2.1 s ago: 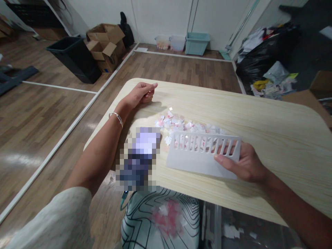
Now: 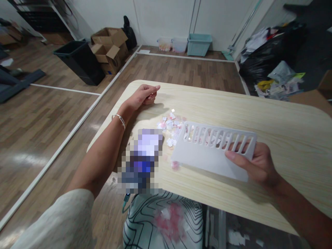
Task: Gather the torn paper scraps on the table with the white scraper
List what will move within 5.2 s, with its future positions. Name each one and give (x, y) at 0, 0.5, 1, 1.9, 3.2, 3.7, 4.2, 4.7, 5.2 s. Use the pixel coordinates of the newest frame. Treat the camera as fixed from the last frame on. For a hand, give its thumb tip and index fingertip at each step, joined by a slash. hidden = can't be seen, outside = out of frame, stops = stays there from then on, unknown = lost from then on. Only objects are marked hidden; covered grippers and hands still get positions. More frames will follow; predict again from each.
right hand: (223, 151)/(227, 162) (221, 151)/(227, 163) (220, 154)/(235, 167) (221, 152)/(231, 164) (222, 152)/(230, 163) (224, 149)/(222, 152) (223, 149)/(223, 154) stops

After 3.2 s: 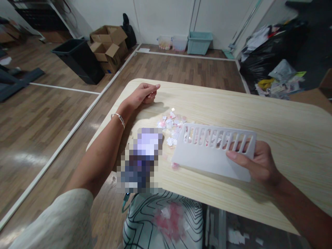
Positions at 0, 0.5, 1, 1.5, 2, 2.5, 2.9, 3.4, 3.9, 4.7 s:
white slotted plastic scraper: (215, 151) (217, 147) (218, 147) (217, 149) (217, 149) (217, 147) (217, 146) stops
left hand: (162, 84)/(148, 94) (162, 84)/(148, 95) (162, 84)/(148, 94) (161, 85)/(148, 94) (161, 85)/(148, 93) (162, 86)/(149, 93) (164, 87)/(149, 94) (157, 125)/(160, 117) (145, 169)/(163, 129) (142, 165)/(161, 130)
right hand: (223, 151)/(230, 163) (224, 148)/(222, 151) (224, 148)/(223, 154) stops

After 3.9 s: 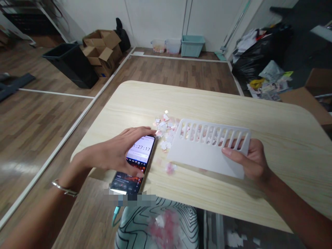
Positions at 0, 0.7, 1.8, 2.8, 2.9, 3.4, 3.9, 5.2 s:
white slotted plastic scraper: (210, 147) (211, 147) (208, 151) (201, 153) (200, 155) (194, 164) hidden (217, 149)
left hand: (138, 176)/(156, 133) (135, 172)/(154, 134) (141, 147)/(148, 134) (141, 149)/(149, 131) (141, 150)/(149, 133) (141, 151)/(149, 134) (141, 151)/(148, 135) (151, 89)/(149, 95)
right hand: (220, 148)/(218, 157) (221, 148)/(222, 160) (214, 149)/(224, 162) (203, 157)/(214, 169) (202, 158)/(216, 171) (200, 167)/(210, 175) unknown

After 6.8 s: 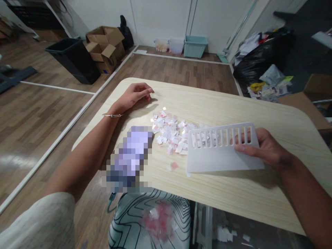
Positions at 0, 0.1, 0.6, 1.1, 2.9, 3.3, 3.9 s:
white slotted plastic scraper: (224, 148) (229, 151) (234, 154) (245, 162) (214, 149) (212, 158) (214, 157)
right hand: (233, 147)/(234, 150) (235, 148)/(236, 151) (241, 148)/(241, 151) (253, 149)/(254, 150) (223, 147)/(234, 158) (221, 153)/(231, 164) (221, 153)/(232, 163)

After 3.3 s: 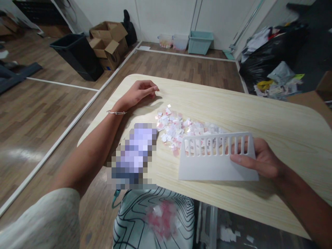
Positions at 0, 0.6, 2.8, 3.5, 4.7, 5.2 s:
white slotted plastic scraper: (218, 158) (221, 157) (211, 198) (217, 206) (210, 156) hidden
right hand: (229, 153)/(239, 165) (229, 153)/(240, 163) (221, 196)/(215, 209) (227, 206)/(219, 218) (220, 159)/(234, 171) unknown

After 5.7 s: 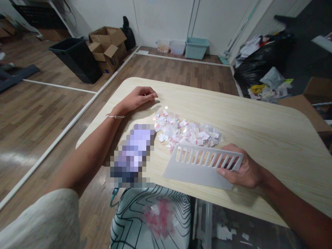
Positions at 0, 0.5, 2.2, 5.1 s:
left hand: (158, 96)/(154, 98) (158, 96)/(154, 99) outside unknown

